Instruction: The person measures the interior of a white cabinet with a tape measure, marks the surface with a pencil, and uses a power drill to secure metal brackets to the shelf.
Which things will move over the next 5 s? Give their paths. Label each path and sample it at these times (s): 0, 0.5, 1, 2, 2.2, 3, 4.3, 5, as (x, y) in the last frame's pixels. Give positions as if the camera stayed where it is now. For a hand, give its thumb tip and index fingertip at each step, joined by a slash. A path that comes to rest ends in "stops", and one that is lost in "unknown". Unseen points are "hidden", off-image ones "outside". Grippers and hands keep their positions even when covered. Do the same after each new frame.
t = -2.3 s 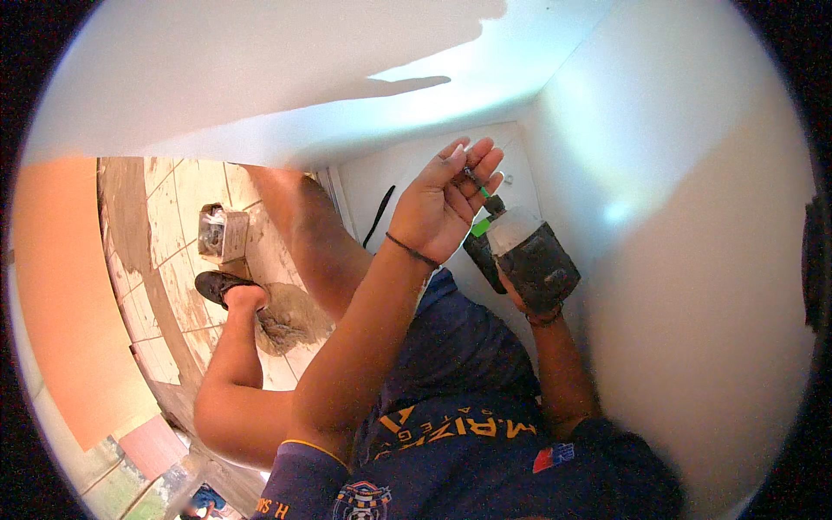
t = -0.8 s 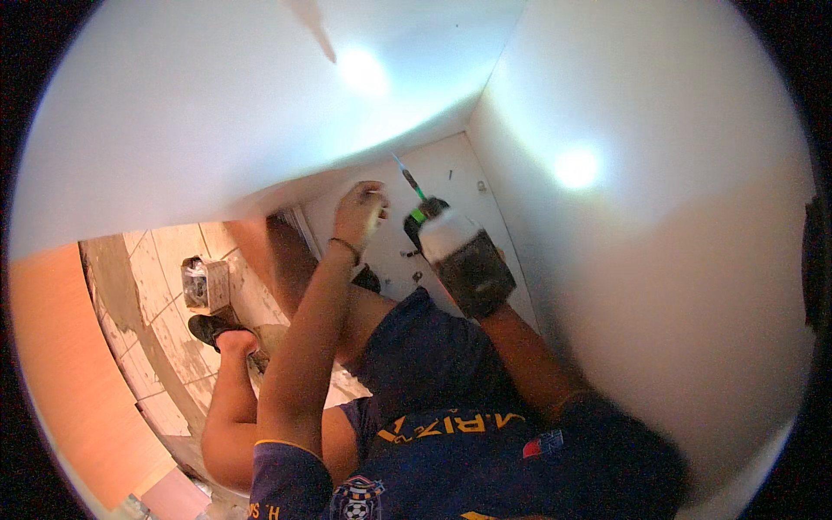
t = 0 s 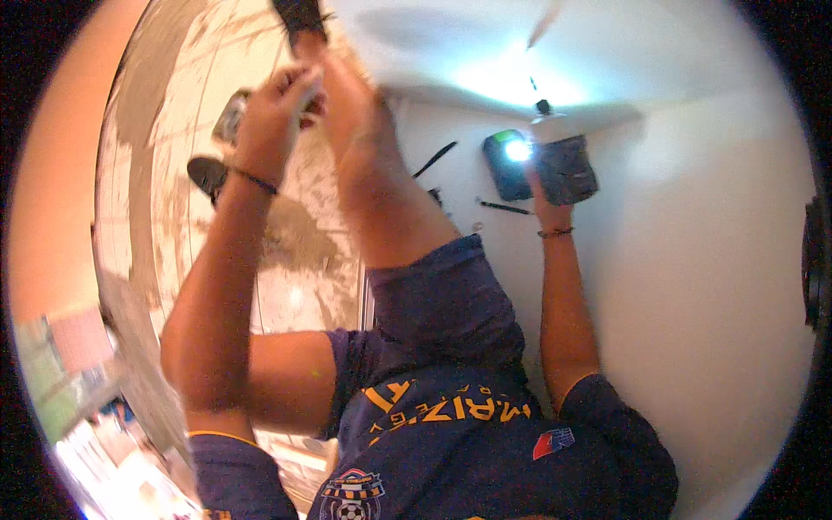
left hand: (312, 72)/(320, 81) (146, 140)/(153, 128) (129, 175)/(137, 158) (384, 16)/outside outside outside (571, 22)/(608, 31) (612, 23)/(662, 59)
right hand: (526, 167)/(535, 152) (548, 195)/(573, 179) (495, 269)/(506, 236) (515, 293)/(532, 256) (523, 296)/(535, 265) (586, 297)/(584, 303) (661, 99)/(659, 93) (657, 65)/(658, 64)

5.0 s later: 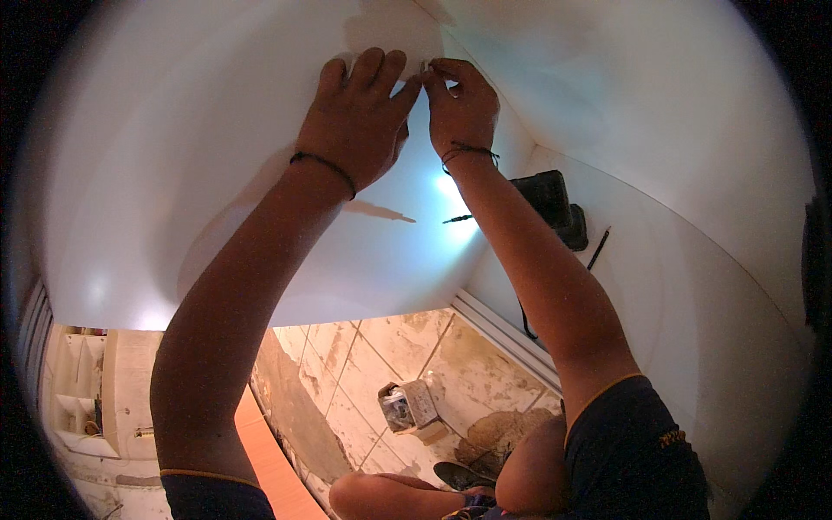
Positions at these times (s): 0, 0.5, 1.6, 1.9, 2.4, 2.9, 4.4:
black and green cordless drill: (546, 204) (546, 204) (546, 204) (546, 204) (546, 204) (546, 204) (551, 125)
small metal screw: (446, 222) (446, 222) (446, 222) (446, 222) (446, 222) (446, 222) (441, 65)
left hand: (392, 118)/(417, 75) (400, 117)/(422, 72) (400, 109)/(428, 61) unknown
right hand: (431, 73)/(432, 69) (439, 82)/(428, 70) (448, 70)/(428, 58) (451, 70)/(430, 61) (446, 74)/(427, 63) (586, 151)/(561, 131) (528, 136)/(537, 118)

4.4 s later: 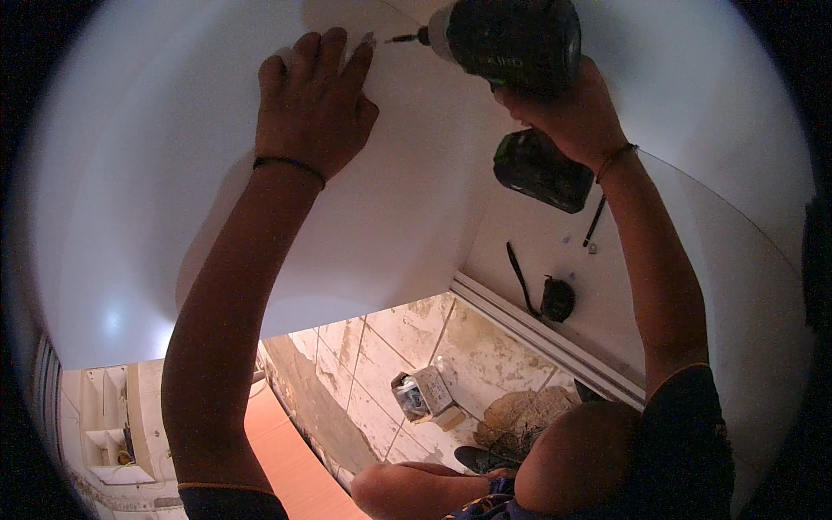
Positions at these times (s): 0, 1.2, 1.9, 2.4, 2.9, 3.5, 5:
black and green cordless drill: (526, 86) (514, 90) (515, 87) (511, 88) (509, 87) (513, 83) (508, 72)
right hand: (500, 102)/(510, 80) (481, 87)/(492, 85) (482, 88)/(481, 70) (482, 89)/(480, 71) (478, 88)/(480, 71) (475, 82)/(478, 66) (483, 69)/(477, 39)

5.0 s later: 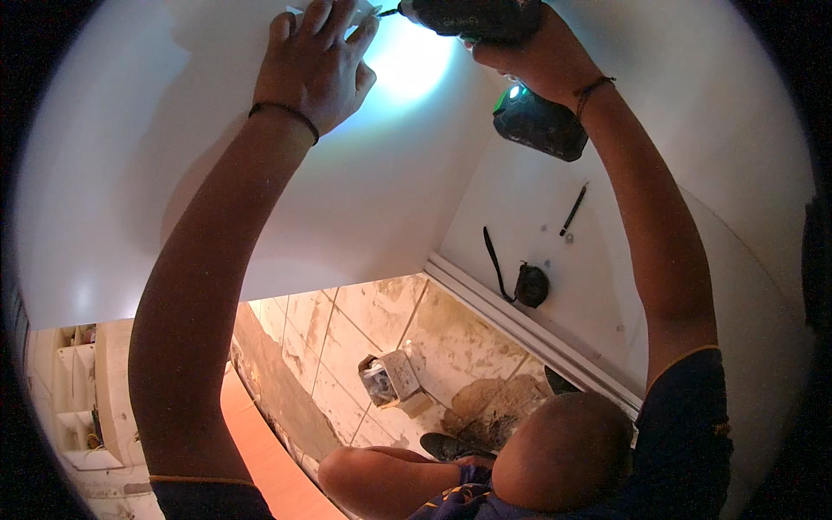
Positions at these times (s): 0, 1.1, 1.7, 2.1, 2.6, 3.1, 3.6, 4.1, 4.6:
black and green cordless drill: (504, 55) (503, 54) (502, 50) (500, 50) (502, 48) (500, 57) (535, 144) (560, 166) (641, 237)
left hand: (358, 62)/(364, 13) (361, 60)/(366, 16) (359, 61)/(363, 18) (359, 61)/(361, 18) (358, 60)/(365, 18) (351, 60)/(365, 26) (358, 65)/(368, 17) (374, 77)/(380, 27) (478, 281)/(469, 261)
right hand: (480, 51)/(477, 24) (479, 56)/(477, 32) (478, 53)/(476, 29) (478, 53)/(475, 28) (478, 50)/(474, 20) (470, 61)/(473, 38) (511, 151)/(511, 123) (538, 176)/(533, 153) (620, 240)/(623, 218)

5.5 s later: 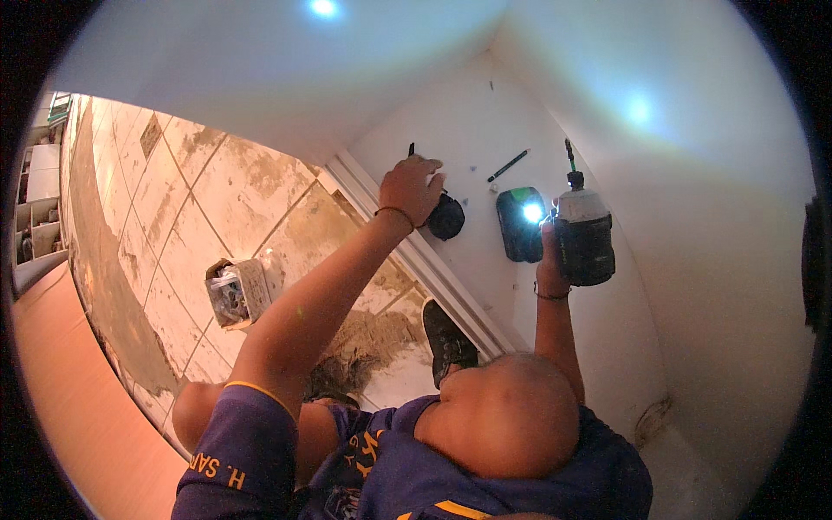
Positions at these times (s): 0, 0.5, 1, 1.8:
black and green cordless drill: (563, 231) (561, 243) (561, 248) (566, 231)
left hand: (442, 175)/(438, 165) (479, 122)/(491, 101) (462, 118)/(464, 113) (416, 151)/(420, 143)
right hand: (546, 221)/(559, 208) (551, 232)/(560, 220) (551, 237)/(553, 227) (512, 410)/(513, 408)

